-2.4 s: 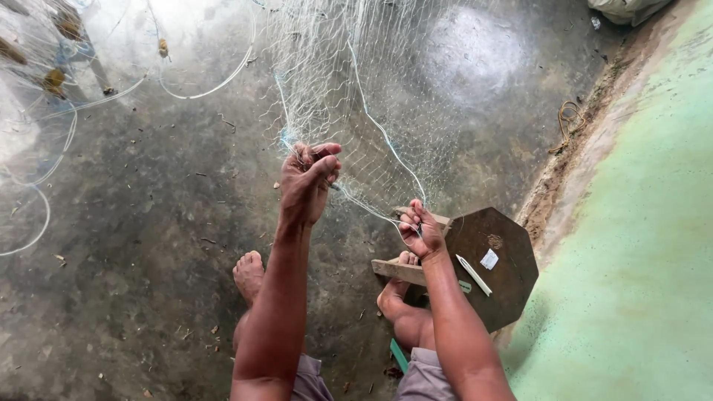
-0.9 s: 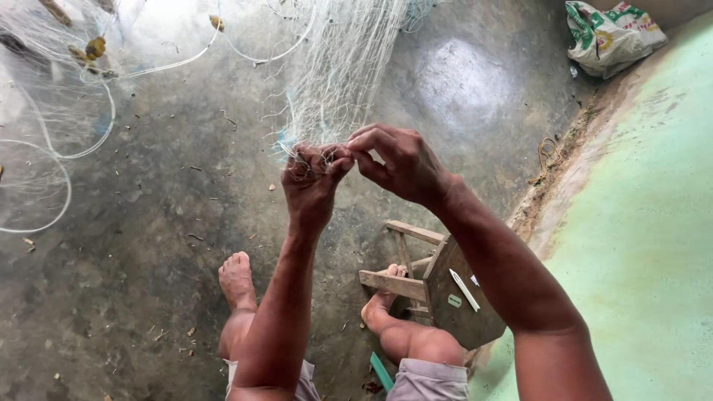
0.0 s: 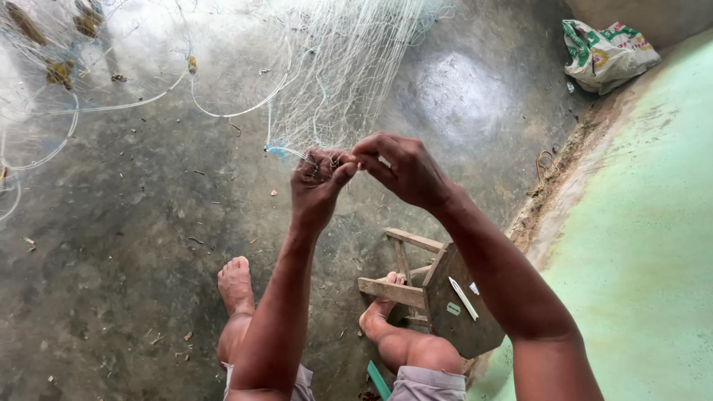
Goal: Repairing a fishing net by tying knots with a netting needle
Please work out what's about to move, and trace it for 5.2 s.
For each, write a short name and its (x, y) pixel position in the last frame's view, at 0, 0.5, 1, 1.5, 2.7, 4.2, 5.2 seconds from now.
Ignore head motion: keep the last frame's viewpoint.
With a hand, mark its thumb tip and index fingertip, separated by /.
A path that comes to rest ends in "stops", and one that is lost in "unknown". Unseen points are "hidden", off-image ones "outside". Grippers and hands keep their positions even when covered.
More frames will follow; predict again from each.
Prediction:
white nylon fishing net: (332, 80) (339, 84) (344, 90) (346, 97) (348, 98) (346, 101) (341, 138)
small razor blade: (453, 309) (453, 309) hidden hidden hidden hidden (470, 307)
left hand: (352, 165)/(330, 176) (348, 164)/(324, 166) (353, 169)/(328, 168) (359, 170)/(335, 169) (359, 168)/(336, 163) (360, 172)/(333, 169) (319, 163)/(297, 173)
right hand: (358, 156)/(355, 155) (369, 142)/(368, 130) (368, 157)/(367, 159) (370, 169)/(370, 169) (364, 174)/(366, 173) (361, 177)/(361, 174) (451, 317)/(458, 307)

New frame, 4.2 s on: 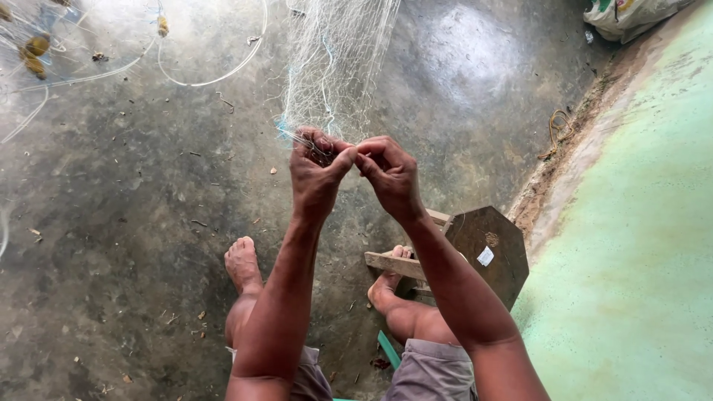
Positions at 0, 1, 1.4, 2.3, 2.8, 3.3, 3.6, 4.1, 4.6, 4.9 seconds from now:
white nylon fishing net: (334, 69) (333, 112) (294, 98) (334, 65) (331, 77) (331, 80) stops
small razor blade: hidden (461, 284) (447, 262) (382, 156) (365, 156) (367, 157) hidden hidden hidden hidden
left hand: (355, 147)/(325, 146) (310, 141)/(287, 153) (299, 143)/(263, 126) (364, 153)/(333, 157) (370, 154)/(342, 158) (373, 156)/(346, 159) (372, 156)/(345, 159) stops
right hand: (356, 154)/(356, 150) (458, 291)/(465, 280) (440, 305)/(452, 299) (384, 161)/(385, 157) (371, 159)/(370, 156) (372, 157)/(373, 156) (373, 157)/(372, 156) (372, 156)/(372, 155) (368, 157)/(367, 158) (365, 158)/(364, 160)

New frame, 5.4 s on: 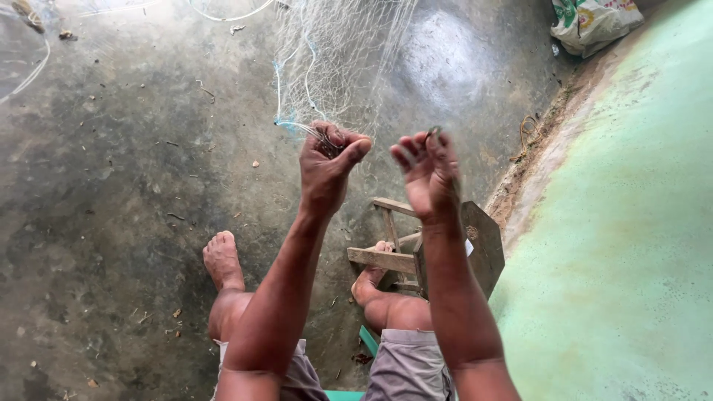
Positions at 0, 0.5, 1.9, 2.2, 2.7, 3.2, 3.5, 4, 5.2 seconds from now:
white nylon fishing net: (332, 65) (346, 82) outside (307, 7) (376, 24) (364, 75) (391, 79) (404, 73) (403, 68)
small razor blade: (433, 131) (383, 203) (449, 259) stops
green plastic chair: (345, 395) (345, 395) (257, 326) (281, 322) (301, 307) stops
left hand: (372, 139)/(342, 141) (333, 149)/(330, 144) (291, 112)/(281, 119) (286, 132)/(284, 145) (333, 145)/(326, 152) (301, 156)/(304, 166) (316, 150)/(325, 160) (347, 129)/(345, 130) (360, 115)/(361, 120)
right hand: (432, 141)/(429, 137) (387, 206)/(389, 202) (252, 316)/(267, 330) (243, 292)/(264, 314) (349, 153)/(314, 156) (442, 218)/(439, 217) (434, 217)/(429, 223) (444, 198)/(433, 199) (458, 204)/(456, 204)

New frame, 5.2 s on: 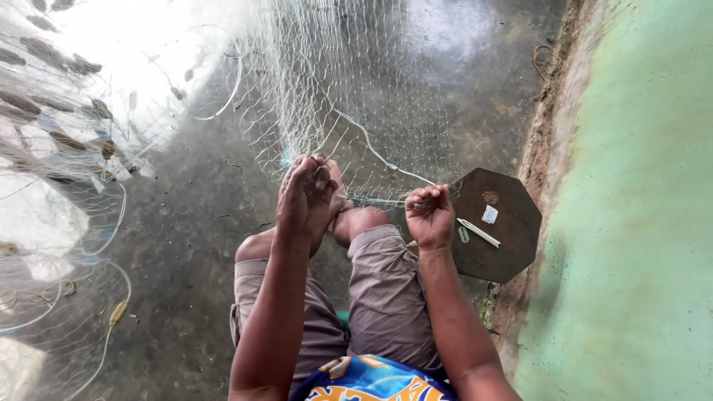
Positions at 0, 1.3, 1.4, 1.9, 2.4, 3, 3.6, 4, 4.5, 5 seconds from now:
white nylon fishing net: (334, 106) (328, 108) (328, 110) (316, 113) (288, 116) (262, 126) (259, 104) (253, 104) (265, 104) (272, 105)
small razor blade: (463, 234) (463, 234) (463, 234) (463, 234) (466, 232) (451, 250) (391, 174) hidden hidden hidden
left hand: (307, 162)/(310, 165) (335, 165)/(309, 170) (334, 166)/(310, 172) (329, 166)/(312, 177) (294, 167)/(287, 181) (279, 174)/(271, 192) (304, 177)/(284, 191) (317, 177)/(295, 190) (324, 173)/(304, 181) (328, 173)/(306, 180)
right hand: (446, 186)/(441, 188) (423, 188)/(419, 187) (421, 188)/(418, 188) (410, 189)/(405, 189) (440, 228)/(438, 226) (445, 252)/(455, 246) (395, 178)/(397, 170) (318, 173)/(318, 166) (323, 169)/(321, 164) (325, 170)/(324, 164)

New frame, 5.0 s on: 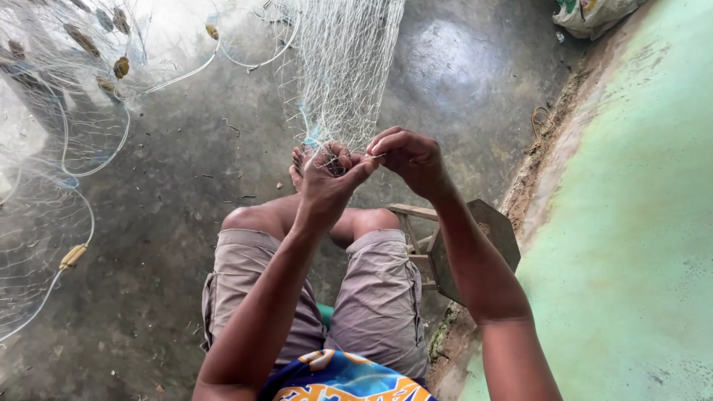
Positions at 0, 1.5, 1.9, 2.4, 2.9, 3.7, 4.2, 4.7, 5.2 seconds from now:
white nylon fishing net: (343, 78) (331, 83) (368, 93) (377, 82) (365, 80) (327, 64) (332, 73) (337, 76) (327, 78)
small razor blade: hidden hidden hidden hidden hidden (377, 131) (368, 136) (362, 138) (360, 137)
left hand: (375, 163)/(349, 164) (327, 149)/(319, 145) (354, 160)/(342, 152) (380, 159)/(365, 148) (365, 154)/(353, 136) (353, 146)/(334, 129) (355, 149)/(336, 134) (355, 148)/(333, 135) (351, 149)/(329, 137)
right hand: (374, 159)/(375, 152) (429, 201)/(428, 197) (449, 220)/(449, 215) (439, 214)/(438, 209) (429, 194)/(428, 190) (372, 143)/(374, 138) (362, 146)/(363, 142) (358, 149)/(358, 145) (356, 149)/(357, 145)

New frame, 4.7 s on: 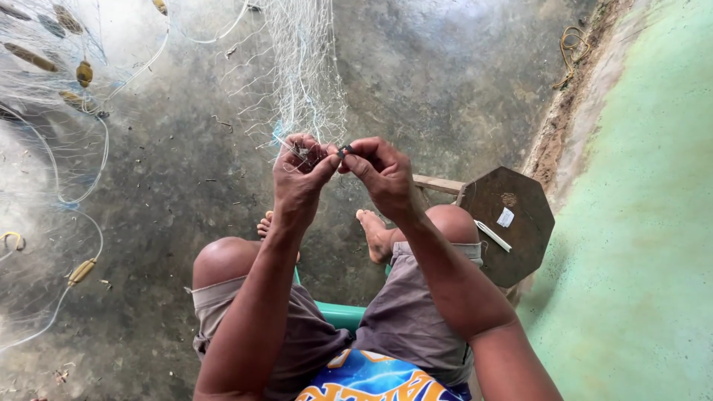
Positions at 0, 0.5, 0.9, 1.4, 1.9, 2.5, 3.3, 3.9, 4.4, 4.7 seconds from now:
white nylon fishing net: (306, 72) (295, 76) (297, 79) (294, 80) (289, 87) (287, 93) stops
small razor blade: (345, 150) (343, 151) (345, 151) (357, 141) (353, 146) (341, 151) (336, 149) (325, 151) (323, 154) (340, 144)
left hand: (343, 155)/(316, 142) (340, 155)/(313, 144) (338, 158)/(313, 148) (329, 154)/(306, 147) (330, 156)/(305, 148) (338, 161)/(313, 154) (329, 161)/(314, 163) (325, 161)/(313, 159) (325, 161)/(318, 160) (333, 159)/(323, 157)
right hand: (346, 156)/(347, 150) (344, 157)/(345, 152) (348, 155)/(347, 150) (358, 145)/(359, 141) (352, 150)/(353, 146) (339, 157)/(340, 151) (337, 153)/(336, 152) (332, 157)/(328, 150) (324, 157)/(324, 154) (343, 147)/(340, 147)

